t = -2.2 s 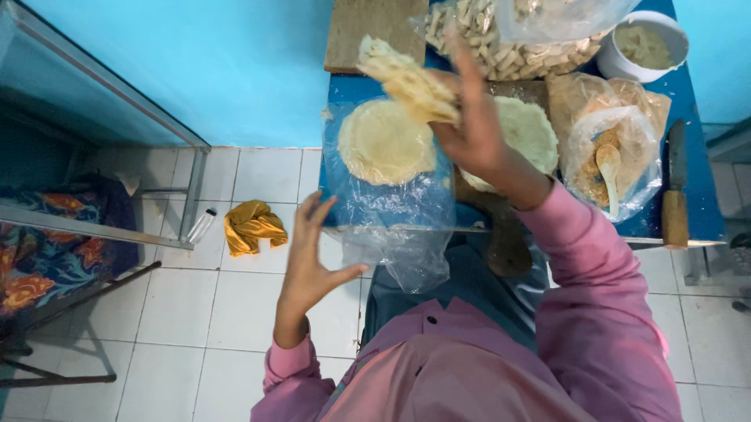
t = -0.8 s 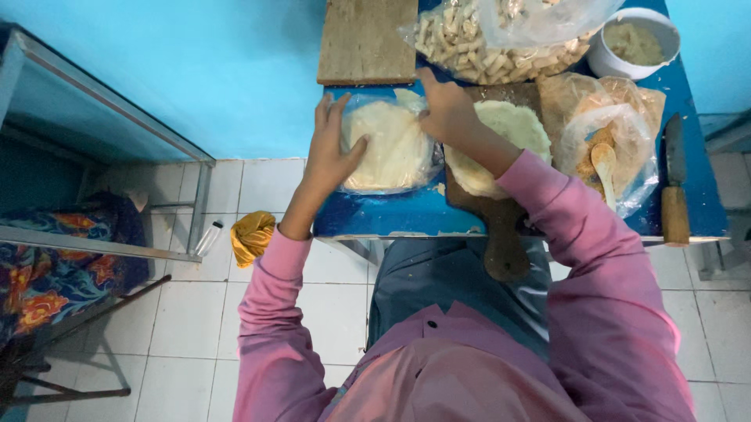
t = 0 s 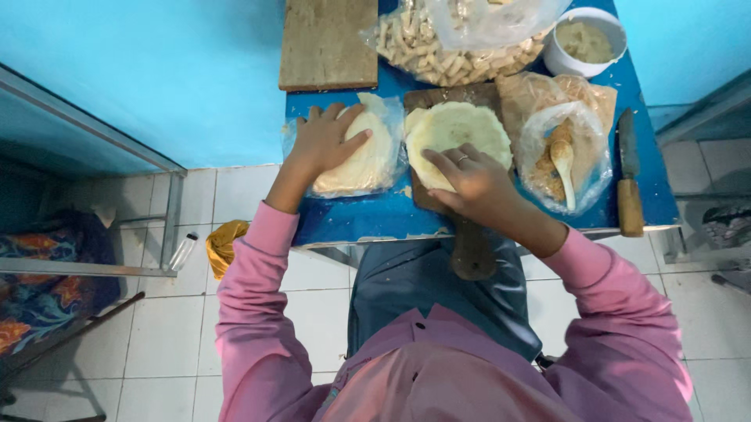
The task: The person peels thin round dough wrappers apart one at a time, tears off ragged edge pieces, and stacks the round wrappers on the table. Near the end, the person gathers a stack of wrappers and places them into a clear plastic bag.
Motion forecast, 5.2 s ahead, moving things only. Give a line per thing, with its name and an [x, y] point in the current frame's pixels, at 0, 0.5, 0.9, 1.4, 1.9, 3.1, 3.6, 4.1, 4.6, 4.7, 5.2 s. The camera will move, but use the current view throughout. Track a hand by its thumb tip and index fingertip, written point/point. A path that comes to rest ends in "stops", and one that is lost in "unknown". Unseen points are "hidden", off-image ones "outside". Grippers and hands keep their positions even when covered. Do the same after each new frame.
stack of round dough wrappers: [458, 141] [453, 130] [476, 130] [522, 102] [325, 89] [327, 137] [327, 137] [327, 137] [328, 134] [329, 132] [417, 60]
thin round dough wrapper: hidden hidden [466, 161] [447, 127] [336, 223] [483, 195] [463, 155] stops
left hand: [367, 136]/[360, 108] [362, 108]/[355, 82] [438, 159]/[424, 120] [423, 122]/[415, 123] [306, 199]/[307, 200] [437, 186]/[428, 171] [419, 143]/[427, 117] [420, 161]/[421, 152] [380, 208]/[351, 184] [379, 207]/[351, 184] [376, 193]/[350, 172]
right hand: [432, 193]/[425, 150] [464, 153]/[467, 109] [506, 121]/[519, 79] [586, 80]/[615, 34] [347, 110]/[342, 93] [495, 174]/[511, 109] [467, 131]/[472, 87] [449, 140]/[453, 93] [339, 178]/[301, 133] [342, 164]/[305, 131] [475, 34]/outside

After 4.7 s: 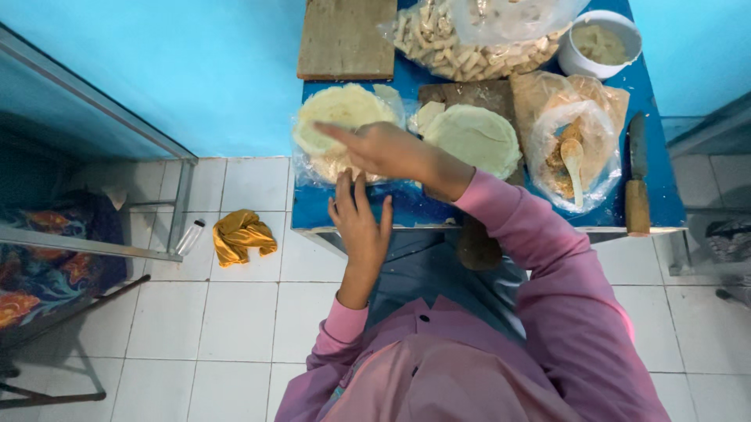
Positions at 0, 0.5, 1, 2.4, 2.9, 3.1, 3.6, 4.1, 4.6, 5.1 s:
stack of round dough wrappers: [343, 122] [434, 54] [513, 136] [452, 191] [444, 195] [443, 194] [435, 203] [437, 205] [441, 210] [416, 211]
left hand: [388, 198]/[361, 174] [385, 184]/[361, 162] [390, 123]/[375, 98] [438, 253]/[437, 190] [440, 238]/[433, 188] [438, 240]/[429, 190] [425, 227]/[432, 199] [428, 221]/[426, 191] [437, 239]/[432, 205] [377, 205]/[389, 185]
right hand: [353, 155]/[320, 119] [492, 30]/outside [584, 121]/[634, 72] [454, 247]/[485, 204] [454, 230]/[475, 191] [453, 228]/[473, 188] [449, 224]/[467, 187] [445, 212]/[470, 174] [447, 214]/[475, 162] [482, 205]/[499, 159]

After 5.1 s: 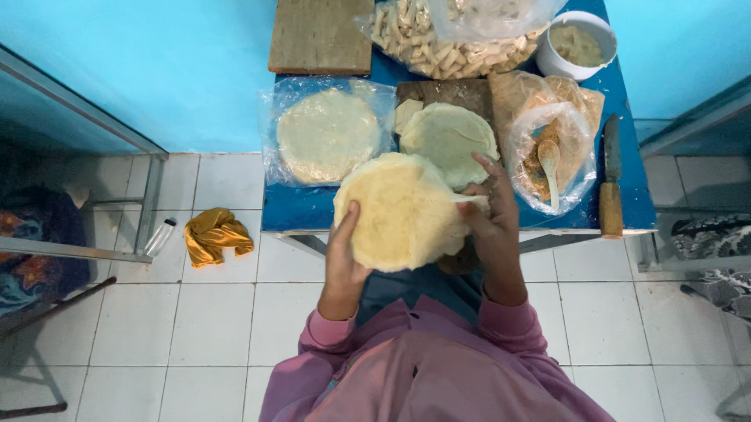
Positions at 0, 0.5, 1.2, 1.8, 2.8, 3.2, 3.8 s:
stack of round dough wrappers: [394, 212] [316, 207] [324, 211] [408, 216] [399, 212] [417, 222] [426, 236]
thin round dough wrapper: [455, 220] [527, 184] [450, 141] stops
left hand: [354, 206]/[367, 185] [270, 211]/[285, 187] [280, 216]/[295, 190] [385, 243]/[404, 209] [377, 224]/[392, 208] [402, 234]/[411, 218] [384, 268]/[406, 230]
right hand: [460, 207]/[478, 160] [558, 157]/[594, 126] [441, 179]/[420, 147] [397, 248]/[428, 198] [415, 232]/[432, 190] [426, 219]/[455, 177] [431, 217]/[466, 174]

